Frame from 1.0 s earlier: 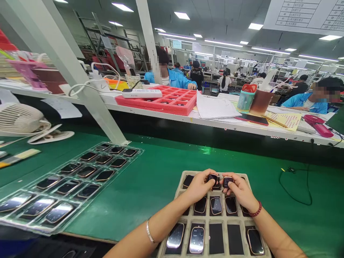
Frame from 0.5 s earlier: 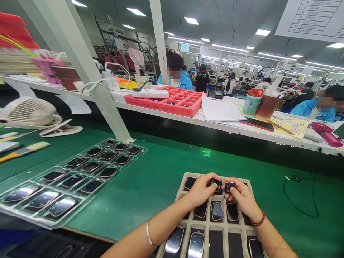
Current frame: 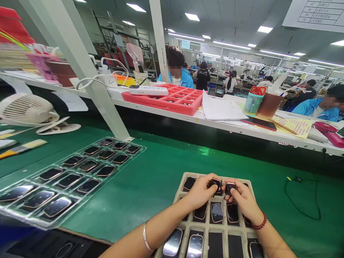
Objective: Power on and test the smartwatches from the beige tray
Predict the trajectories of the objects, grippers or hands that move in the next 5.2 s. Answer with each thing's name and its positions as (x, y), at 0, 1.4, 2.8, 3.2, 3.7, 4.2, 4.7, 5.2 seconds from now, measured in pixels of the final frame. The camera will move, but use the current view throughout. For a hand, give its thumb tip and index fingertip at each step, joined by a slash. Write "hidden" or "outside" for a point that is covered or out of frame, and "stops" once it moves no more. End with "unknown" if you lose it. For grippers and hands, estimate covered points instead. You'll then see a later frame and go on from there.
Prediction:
left hand: (216, 186)/(221, 184) (217, 189)/(222, 179) (217, 190)/(223, 177) (219, 188)/(223, 183) (221, 182)/(223, 185) (218, 187)/(223, 177) (220, 188)/(222, 184) (220, 181)/(223, 183)

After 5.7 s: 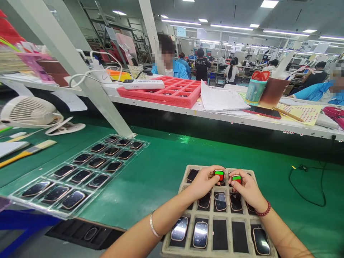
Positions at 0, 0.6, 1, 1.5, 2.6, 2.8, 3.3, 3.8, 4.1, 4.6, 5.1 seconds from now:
rose-gold smartwatch: (219, 175) (217, 175) (217, 174) (218, 175) (219, 174) (218, 174) (218, 174) (219, 169) (216, 166) (220, 176) (220, 177)
rose-gold smartwatch: (236, 180) (234, 179) (235, 180) (234, 177) (234, 177) (234, 177) (233, 177) (237, 171) (241, 170) (236, 178) (236, 179)
left hand: (222, 178)/(226, 172) (221, 179)/(223, 175) (219, 182)/(224, 173) (217, 181)/(224, 172) (218, 182)/(225, 167) (220, 180)/(225, 168) (218, 182)/(225, 172) (220, 172)/(224, 168) (215, 163)/(223, 169) (221, 182)/(226, 169) (223, 181)/(228, 172)
right hand: (230, 182)/(229, 177) (233, 179)/(228, 172) (231, 181)/(228, 175) (232, 183)/(229, 171) (234, 186)/(230, 172) (233, 186)/(229, 172) (233, 184)/(228, 171) (241, 173)/(232, 167) (245, 169)/(232, 170) (231, 183)/(230, 173) (232, 183)/(230, 174)

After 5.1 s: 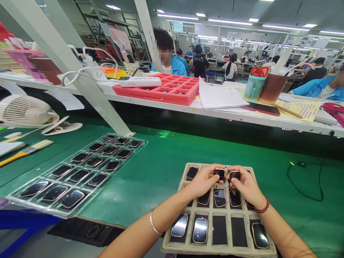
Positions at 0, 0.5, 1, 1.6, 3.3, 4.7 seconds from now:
rose-gold smartwatch: (219, 174) (219, 174) (218, 174) (219, 175) (220, 176) (213, 179)
rose-gold smartwatch: (235, 176) (234, 176) (234, 177) (234, 178) outside hidden
left hand: (222, 178)/(227, 169) (220, 182)/(228, 171) (222, 178)/(226, 172) (220, 178)/(226, 169) (224, 184)/(226, 170) (196, 204)/(208, 177)
right hand: (231, 179)/(229, 171) (231, 181)/(228, 171) (231, 177)/(227, 171) (231, 181)/(228, 172) outside/(244, 242) unknown

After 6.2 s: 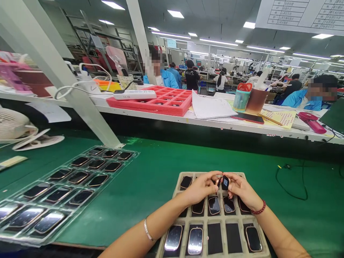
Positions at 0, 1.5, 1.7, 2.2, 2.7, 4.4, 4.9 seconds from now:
rose-gold smartwatch: (218, 181) (214, 181) (214, 181) (216, 239) (216, 231) (180, 165) (206, 211)
rose-gold smartwatch: (225, 183) (228, 183) (227, 183) (237, 235) (237, 235) (192, 159) (224, 208)
rose-gold smartwatch: (253, 239) (253, 239) (253, 239) (257, 237) (272, 217) hidden (275, 254)
beige tray full of smartwatches: (214, 208) (214, 208) (214, 208) (214, 208) (215, 203) (176, 157) (205, 187)
left hand: (221, 189)/(223, 174) (217, 185)/(217, 177) (217, 184)/(219, 179) outside/(224, 226) (191, 249)/(218, 220) (175, 176)/(182, 161) (186, 231)/(207, 207)
right hand: (228, 186)/(223, 175) (227, 187)/(222, 177) (228, 185)/(224, 177) (250, 237)/(246, 231) (270, 212)/(274, 213) unknown

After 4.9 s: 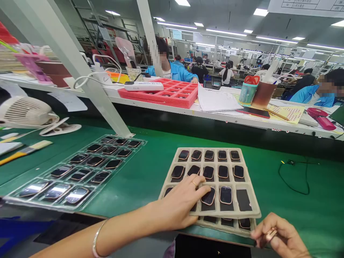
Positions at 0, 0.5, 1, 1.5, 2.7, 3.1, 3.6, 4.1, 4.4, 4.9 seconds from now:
rose-gold smartwatch: (209, 196) (200, 211) (207, 209) (215, 202) (207, 202) (210, 183) (212, 172) hidden hidden hidden
rose-gold smartwatch: (226, 195) (216, 211) (223, 210) (227, 204) (227, 204) (226, 185) hidden hidden hidden hidden
rose-gold smartwatch: (271, 234) (265, 204) (260, 184) (256, 168) hidden (259, 185) (244, 169) (233, 167) (230, 169) (231, 169)
rose-gold smartwatch: (242, 178) (243, 174) (252, 164) (242, 168) (173, 181) (179, 167) (176, 152) (215, 164) (212, 165) (215, 165)
beige tray full of smartwatches: (209, 175) (202, 187) (209, 184) (215, 182) (208, 182) (211, 168) (200, 159) stops
left hand: (191, 211)/(210, 192) (180, 227)/(202, 209) (183, 225)/(210, 208) (201, 224)/(220, 197) (177, 180)/(182, 180) (181, 168)/(187, 163) (182, 155)/(183, 152) (219, 166)/(218, 168) (214, 161)/(216, 165) (213, 164)/(220, 160)
right hand: (270, 234)/(261, 232) (248, 175)/(250, 177) (254, 164)/(255, 166) (246, 168)/(248, 170) unknown

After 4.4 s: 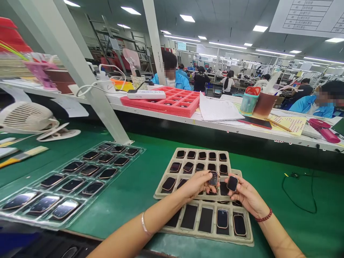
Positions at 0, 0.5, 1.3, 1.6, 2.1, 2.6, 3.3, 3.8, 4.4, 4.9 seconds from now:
rose-gold smartwatch: (232, 183) (233, 184) (233, 184) (235, 189) (235, 191) (235, 187) stops
rose-gold smartwatch: (213, 178) (216, 179) (218, 182) (218, 185) (215, 189) (213, 182) (216, 182) stops
left hand: (215, 175)/(217, 179) (214, 177)/(221, 173) (217, 182)/(222, 175) (219, 190)/(224, 180) (219, 183)/(221, 184) (216, 191)/(220, 178) stops
right hand: (236, 185)/(230, 175) (238, 186)/(231, 176) (237, 184)/(230, 176) (236, 184)/(230, 183) (234, 185)/(230, 185) (232, 192)/(230, 180) (235, 184)/(230, 178) (234, 185)/(230, 181) (234, 185)/(231, 181) (233, 189)/(231, 178)

